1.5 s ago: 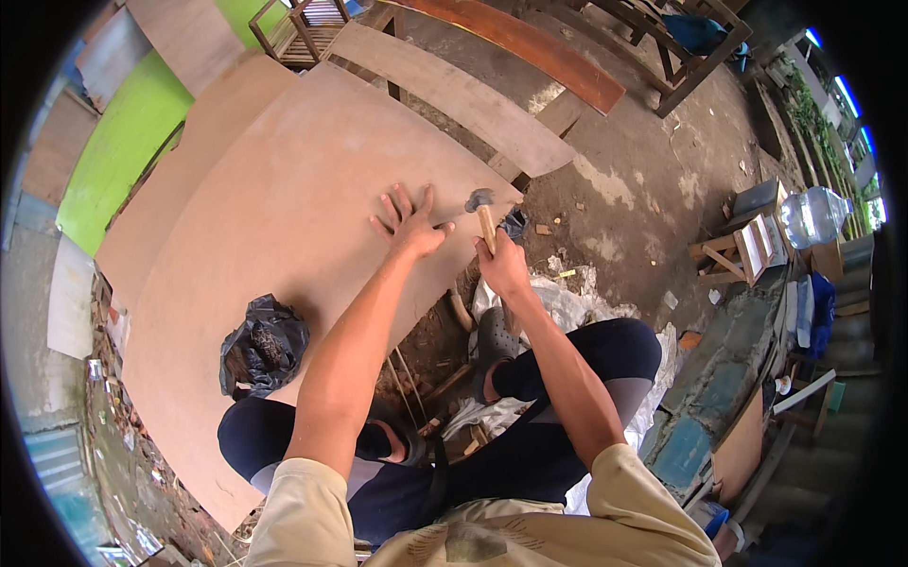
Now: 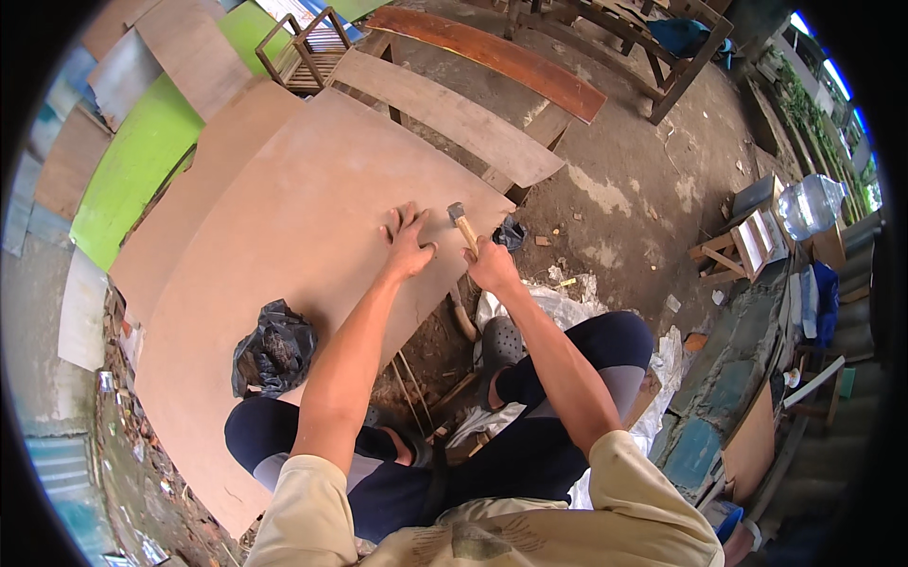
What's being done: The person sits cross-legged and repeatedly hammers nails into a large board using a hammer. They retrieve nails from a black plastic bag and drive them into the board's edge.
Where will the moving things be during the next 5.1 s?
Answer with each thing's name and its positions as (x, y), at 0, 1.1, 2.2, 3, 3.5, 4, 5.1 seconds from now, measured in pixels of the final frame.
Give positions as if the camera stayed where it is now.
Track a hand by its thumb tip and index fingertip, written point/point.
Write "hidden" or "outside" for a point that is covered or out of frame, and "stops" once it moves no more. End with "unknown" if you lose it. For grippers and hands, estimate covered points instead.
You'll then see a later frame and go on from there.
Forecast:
claw hammer with wooden handle: (467, 232) (507, 225) (513, 222) (458, 258) (435, 267) (410, 311) (323, 315)
left hand: (437, 249)/(426, 212) (442, 289)/(434, 255) (448, 291)/(432, 252) (423, 326)/(404, 277) (372, 304)/(366, 284) (361, 330)/(351, 305) (286, 341)/(285, 328)
right hand: (462, 252)/(480, 253) (496, 243)/(512, 254) (503, 239)/(516, 246) (456, 279)/(474, 276) (433, 287)/(454, 281) (413, 327)/(433, 321) (328, 338)/(349, 335)

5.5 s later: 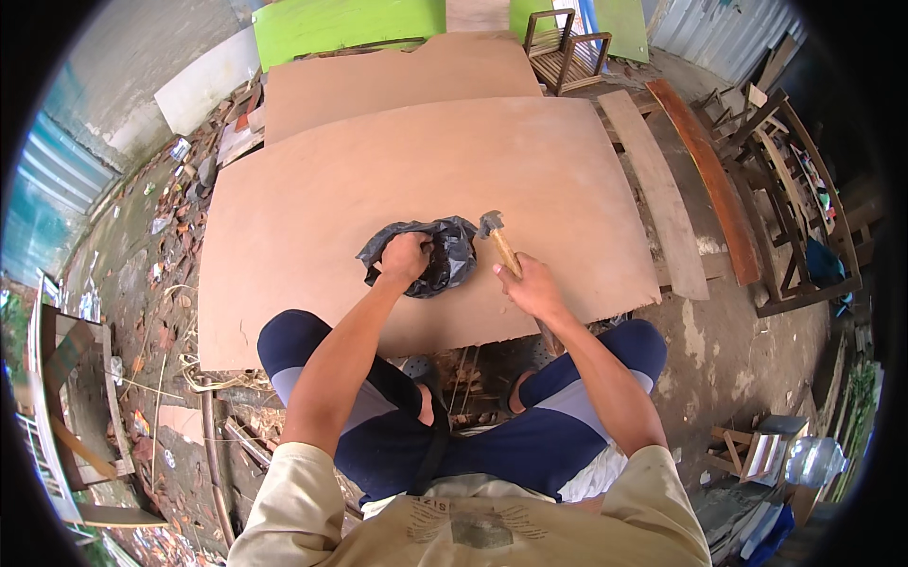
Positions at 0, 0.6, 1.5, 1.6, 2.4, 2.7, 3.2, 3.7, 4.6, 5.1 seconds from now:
claw hammer with wooden handle: (505, 249) (498, 243) (493, 249) (493, 250) (522, 234) (588, 225) (599, 208) (573, 151) (567, 144) (560, 134)
left hand: (426, 250)/(428, 243) (422, 250)/(429, 242) (420, 245)/(423, 239) (421, 245)/(424, 239) (446, 214)/(444, 216) (539, 157)/(532, 159) (565, 135)/(566, 132) (566, 146)/(563, 138) (563, 152)/(562, 139) (560, 152)/(557, 143)
right hand: (496, 267)/(510, 275) (495, 259)/(510, 263) (490, 264)/(508, 265) (490, 264)/(508, 265) (513, 247)/(528, 267) (579, 235)/(588, 252) (582, 204)/(587, 213) (576, 163)/(580, 147) (574, 155)/(577, 139) (569, 143)/(568, 129)

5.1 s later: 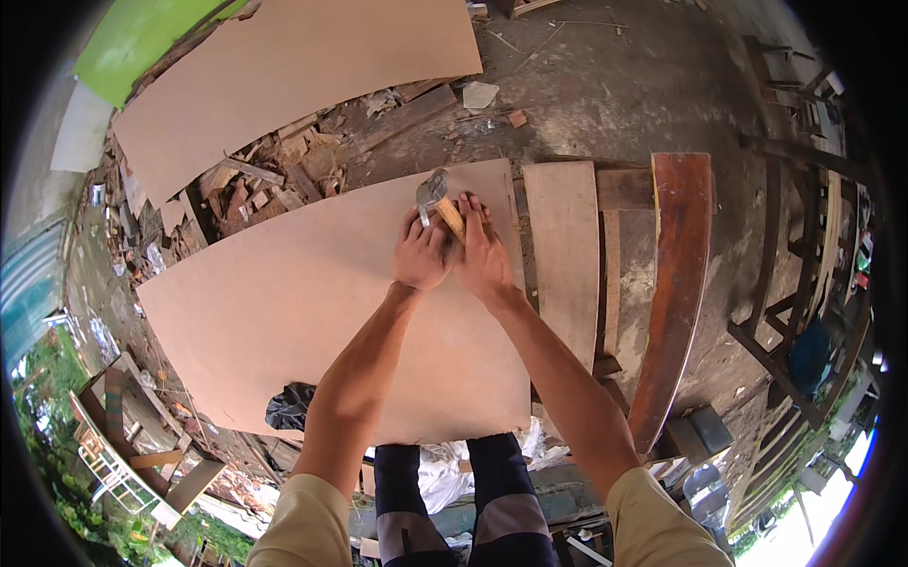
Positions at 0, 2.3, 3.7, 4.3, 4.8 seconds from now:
claw hammer with wooden handle: (450, 215) (491, 240) (489, 249) (493, 191) (489, 185)
left hand: (451, 238)/(448, 222) (449, 210)/(454, 203) (452, 179)/(452, 170) (451, 181)/(446, 175) (452, 180)/(450, 166)
right hand: (463, 233)/(469, 199) (479, 252)/(489, 230) (469, 261)/(472, 254) (469, 202)/(474, 197) (461, 199)/(471, 199)

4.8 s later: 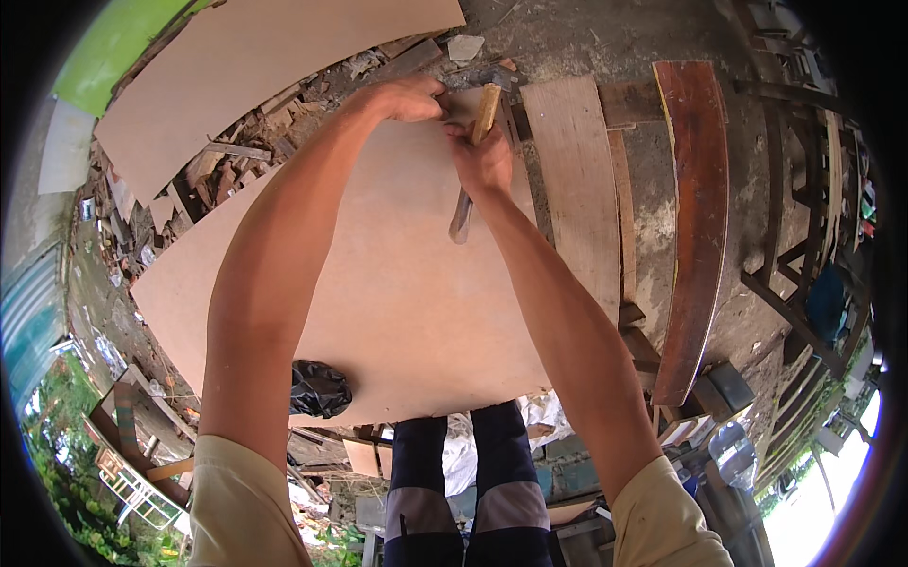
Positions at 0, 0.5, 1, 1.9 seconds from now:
left hand: (444, 118)/(440, 108) (443, 93)/(440, 94) (439, 96)/(434, 96) (436, 87)/(428, 87)

